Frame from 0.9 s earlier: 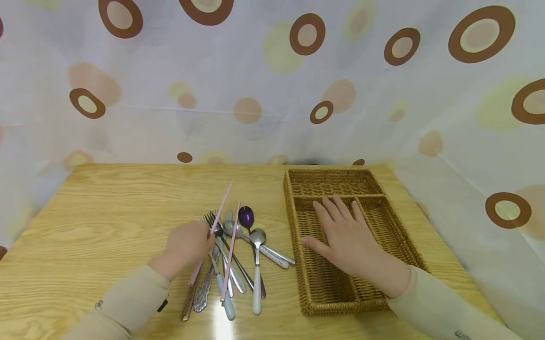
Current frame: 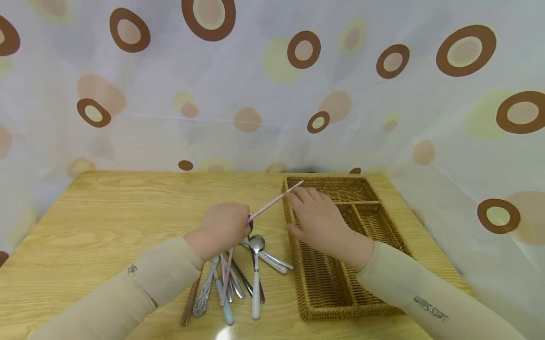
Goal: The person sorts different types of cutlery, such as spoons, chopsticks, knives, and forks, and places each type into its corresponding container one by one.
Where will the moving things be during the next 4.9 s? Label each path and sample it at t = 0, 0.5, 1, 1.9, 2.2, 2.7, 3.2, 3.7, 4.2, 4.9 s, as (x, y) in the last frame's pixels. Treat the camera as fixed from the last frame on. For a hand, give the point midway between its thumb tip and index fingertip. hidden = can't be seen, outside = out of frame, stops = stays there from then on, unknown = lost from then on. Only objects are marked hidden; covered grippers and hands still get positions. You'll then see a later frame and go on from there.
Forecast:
pink chopstick: (258, 212) (293, 220) (312, 208) (329, 192) (328, 194) (330, 201) (331, 203) (330, 203) hidden hidden
pink chopstick: (229, 262) (229, 262) (229, 262) (233, 258) (234, 252) (233, 251) (231, 253) (233, 241) (240, 228) (263, 217)
left hand: (252, 225) (275, 225) (238, 226) (236, 271) (235, 270) (233, 271) (232, 269) (236, 257) (240, 240) (254, 230)
right hand: (291, 208) (292, 222) (317, 210) (332, 193) (333, 194) (330, 201) (329, 193) (323, 192) (306, 191) (288, 199)

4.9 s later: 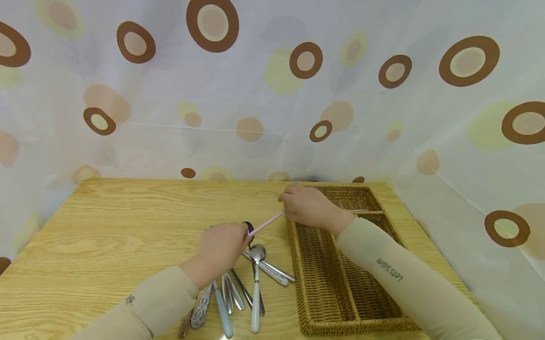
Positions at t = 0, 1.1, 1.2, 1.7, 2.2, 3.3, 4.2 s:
pink chopstick: (262, 226) (305, 204) (311, 201) (328, 202) (333, 206) (333, 213) (328, 212)
spoon with cow-print handle: (256, 287) (256, 287) (256, 287) (256, 287) (256, 287) (256, 286) (259, 272)
left hand: (253, 239) (236, 245) (235, 252) (248, 278) (257, 285) (262, 294) (267, 280)
right hand: (289, 207) (308, 209) (314, 205) (326, 203) (335, 207) (336, 204) (325, 205)

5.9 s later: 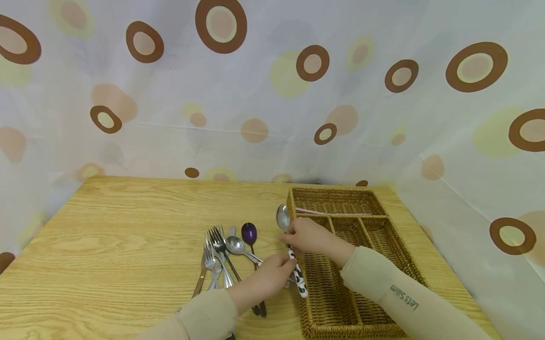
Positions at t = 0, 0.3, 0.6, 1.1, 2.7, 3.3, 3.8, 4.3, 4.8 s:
spoon with cow-print handle: (291, 251) (300, 247) (316, 239) (367, 241) (385, 256) (386, 257) (387, 256) hidden hidden
left hand: (303, 261) (300, 269) (286, 280) (271, 270) (266, 256) (261, 252) (262, 251) (264, 248) (267, 244)
right hand: (293, 241) (300, 239) (314, 231) (362, 233) (384, 247) (384, 247) (385, 248) (378, 238) (368, 228)

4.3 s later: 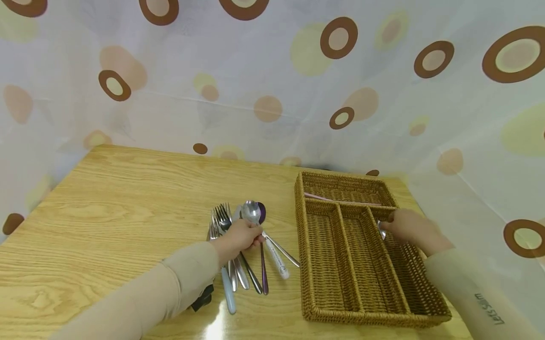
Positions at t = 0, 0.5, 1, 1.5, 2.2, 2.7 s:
small white-handled spoon: (266, 239) (269, 238) (276, 240) (290, 245) (308, 247) (316, 244)
left hand: (270, 231) (273, 228) (288, 229) (297, 236) (316, 238) (318, 242)
right hand: (385, 230) (376, 219) (366, 218) (338, 223) (314, 231) (318, 230)

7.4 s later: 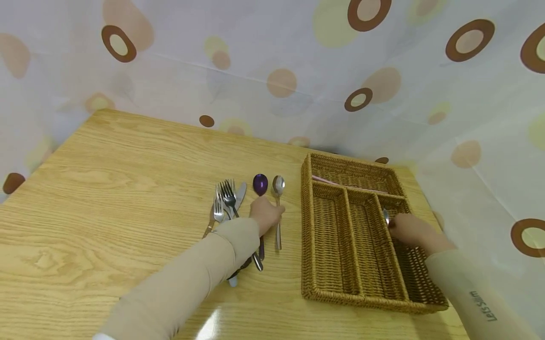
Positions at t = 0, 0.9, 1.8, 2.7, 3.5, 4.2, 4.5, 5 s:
long steel spoon: (278, 212) (300, 211) (335, 228) (382, 233) (401, 246) (397, 245) stops
left hand: (287, 211) (306, 213) (333, 234) (269, 223) (271, 224) (272, 221) stops
right hand: (393, 230) (348, 204) (333, 214) (377, 219) (396, 232) unknown

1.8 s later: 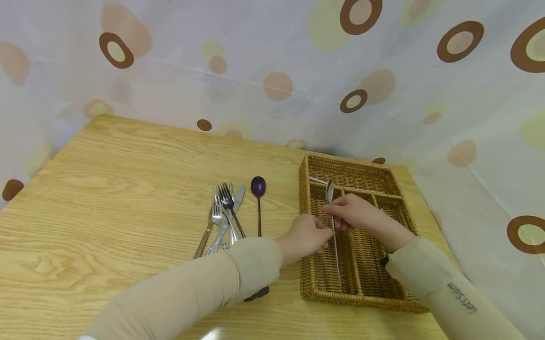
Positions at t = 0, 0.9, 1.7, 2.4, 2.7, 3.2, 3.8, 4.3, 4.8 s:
long steel spoon: (333, 228) (380, 232) (400, 245) (395, 244) (394, 244) (394, 244) hidden hidden hidden
purple spoon: (259, 219) (260, 218) (261, 218) (262, 217) (262, 217) (266, 216) (272, 212) (281, 214) (293, 219)
left hand: (332, 233) (267, 225) (270, 226) (271, 223) (271, 223) (274, 222) (279, 220) (287, 221) (298, 224)
right hand: (331, 214) (374, 218) (394, 231) unknown

